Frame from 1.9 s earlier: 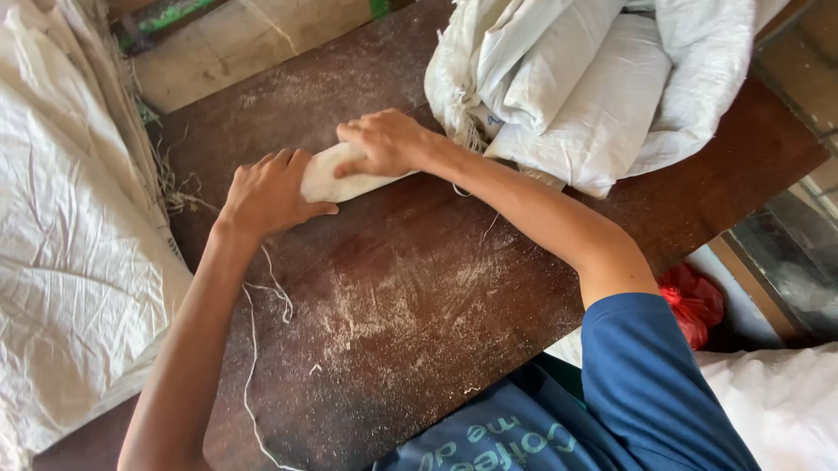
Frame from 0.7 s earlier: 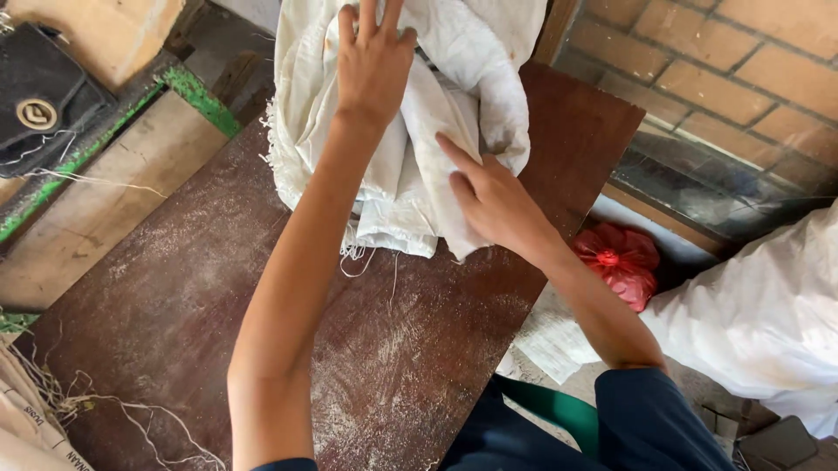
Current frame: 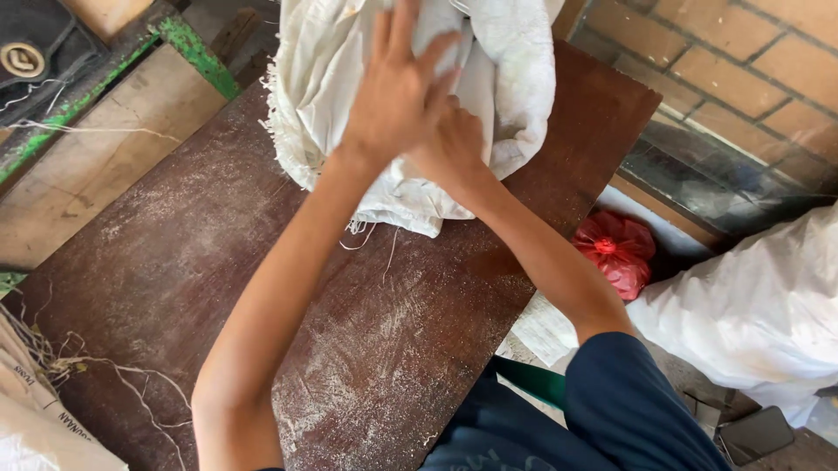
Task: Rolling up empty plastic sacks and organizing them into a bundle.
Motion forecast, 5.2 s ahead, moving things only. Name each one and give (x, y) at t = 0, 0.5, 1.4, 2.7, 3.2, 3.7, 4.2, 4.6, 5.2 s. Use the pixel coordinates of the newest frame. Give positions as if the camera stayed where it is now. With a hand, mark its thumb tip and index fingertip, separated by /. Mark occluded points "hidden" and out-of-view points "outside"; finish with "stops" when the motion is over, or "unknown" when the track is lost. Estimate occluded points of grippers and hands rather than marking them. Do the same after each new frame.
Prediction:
rolled white woven sack: (465, 89) (438, 91) (356, 150) stops
white sack with brown stains: (33, 438) (33, 438) (33, 438) (35, 427) (196, 311) (211, 323) (249, 303) (203, 296) (206, 310)
left hand: (455, 69)/(456, 26) (465, 178)/(448, 111) (373, 266)/(350, 201) outside (225, 440)/(238, 407) outside/(248, 447) outside/(152, 453) (123, 432)/(124, 438) (128, 419)/(64, 426)
right hand: (405, 119)/(417, 110) (470, 101)/(472, 65) (327, 205)/(302, 194) (165, 326)/(140, 320) (374, 243)/(353, 245) (367, 265)/(328, 256) (383, 211)/(388, 218) (330, 203)/(338, 213) (354, 270)/(327, 204)

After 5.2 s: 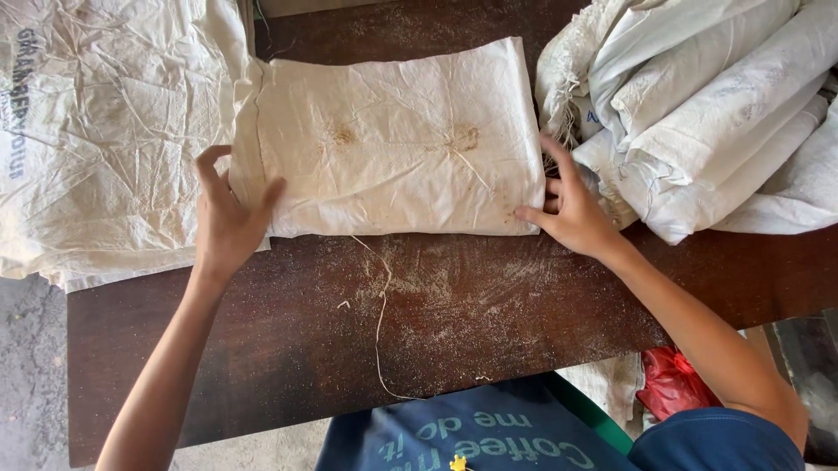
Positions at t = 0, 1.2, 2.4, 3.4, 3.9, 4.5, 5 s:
white sack with brown stains: (393, 147) (409, 164) (414, 150) (403, 135) (428, 157) (423, 160) (447, 176)
left hand: (278, 183)/(233, 151) (427, 165)/(390, 93) (431, 313)/(408, 265) (382, 246)/(385, 230) (424, 275)/(435, 226) (381, 228)/(385, 217) (414, 278)/(390, 227)
right hand: (517, 209)/(539, 137) (478, 277)/(454, 218) (472, 288)/(473, 251) (486, 243)/(467, 234) (494, 235)/(481, 237) (487, 273)/(471, 232) (485, 249)/(479, 243)

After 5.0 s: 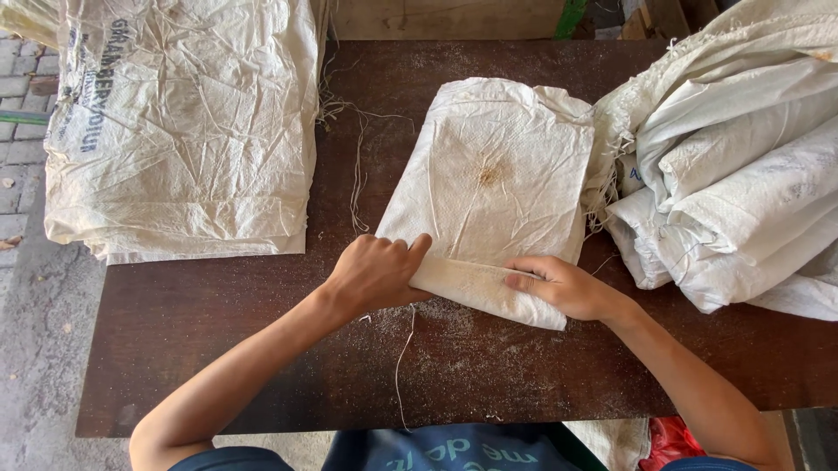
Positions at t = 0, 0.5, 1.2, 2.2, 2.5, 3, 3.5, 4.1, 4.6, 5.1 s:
white sack with brown stains: (487, 207) (482, 204) (472, 197) (474, 204) (479, 211) (468, 213) (478, 227) (466, 238) (472, 236) (471, 270)
left hand: (435, 299)/(418, 247) (440, 288)/(452, 241) (441, 305)/(434, 237) (443, 294)/(419, 235) (446, 297)/(436, 236) (446, 303)/(429, 249) (449, 302)/(444, 244) (451, 307)/(429, 249) (443, 297)/(437, 223) (431, 331)/(451, 253)
right hand: (508, 282)/(500, 276) (514, 264)/(501, 261) (486, 294)/(486, 255) (502, 281)/(491, 245) (486, 296)/(489, 252) (479, 307)/(493, 250) (484, 303)/(497, 259) (485, 315)/(496, 256) (499, 286)/(485, 261) (489, 324)/(480, 279)

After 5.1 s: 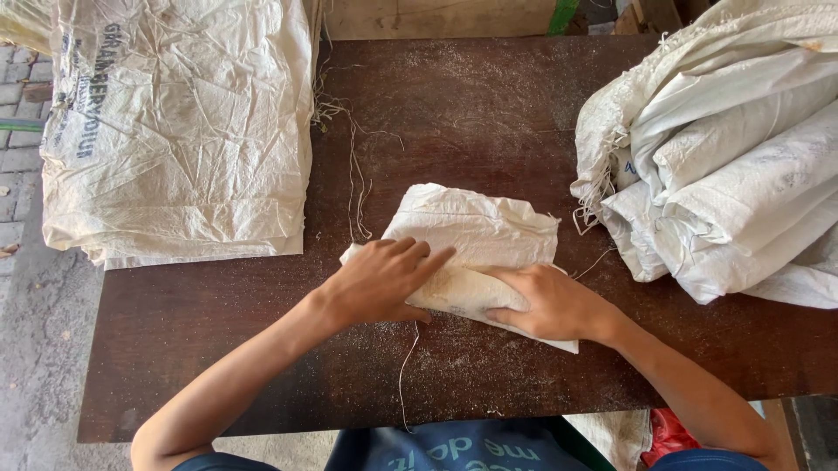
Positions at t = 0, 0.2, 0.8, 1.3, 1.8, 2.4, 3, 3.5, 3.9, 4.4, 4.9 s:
white sack with brown stains: (467, 266) (466, 263) (462, 254) (463, 249) (463, 248) (461, 256) (463, 255) (460, 252) (474, 272) (476, 261) (475, 249)
left hand: (428, 327)/(447, 249) (441, 315)/(448, 249) (444, 313)/(441, 244) (440, 314)/(399, 223) (436, 307)/(413, 221) (429, 323)/(433, 232) (426, 300)/(430, 236) (431, 293)/(421, 236) (442, 315)/(462, 239) (459, 298)/(456, 233) (457, 286)/(463, 213)
right hand: (486, 319)/(476, 274) (487, 314)/(480, 273) (475, 315)/(484, 256) (479, 310)/(485, 255) (478, 306)/(480, 255) (479, 302)/(477, 269) (485, 285)/(481, 251) (482, 294)/(480, 250) (492, 296)/(478, 245) (499, 294)/(499, 240) (499, 293)/(501, 226)

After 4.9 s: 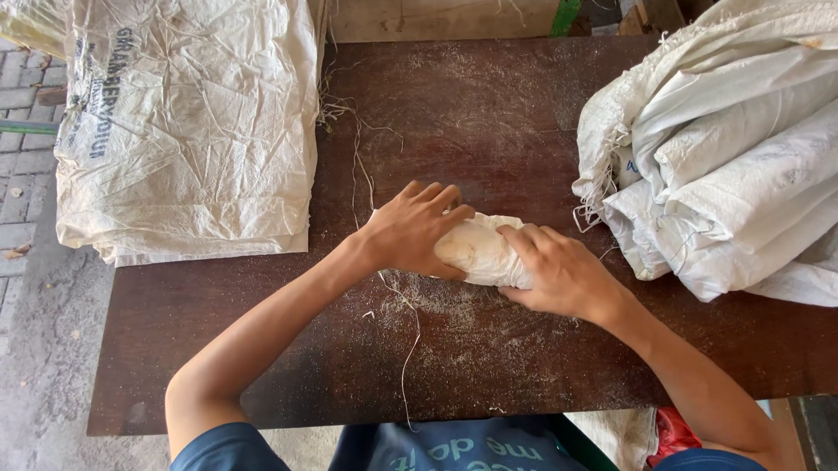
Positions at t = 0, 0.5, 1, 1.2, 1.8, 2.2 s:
left hand: (460, 284)/(466, 213) (456, 292)/(473, 217) (452, 281)/(473, 216) (451, 286)/(470, 211) (450, 277)/(463, 212) (441, 289)/(468, 209)

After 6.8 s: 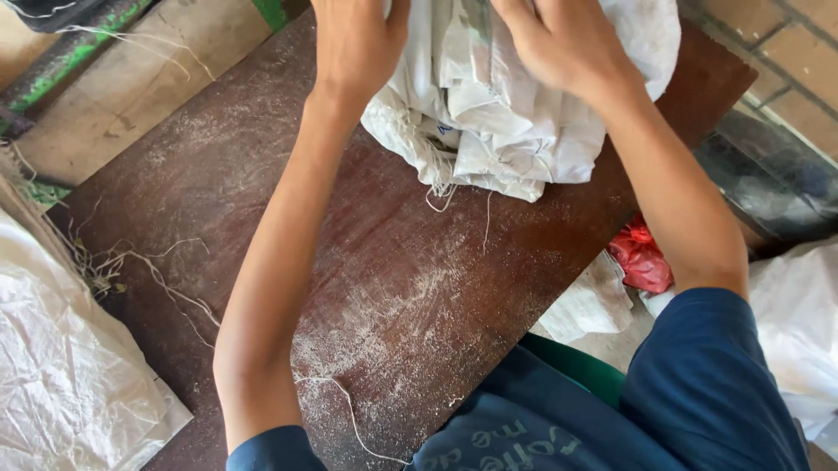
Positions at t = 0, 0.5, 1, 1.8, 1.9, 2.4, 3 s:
white sack with brown stains: (478, 59) (476, 101) stops
white sack with printed lettering: (59, 360) (59, 360) (59, 360) outside outside outside outside
right hand: outside/(529, 45) (258, 248)/(228, 218) (157, 375)/(91, 369) (88, 348)/(70, 376) (98, 336)/(79, 370) (94, 349)/(86, 309) (100, 292)/(92, 255)

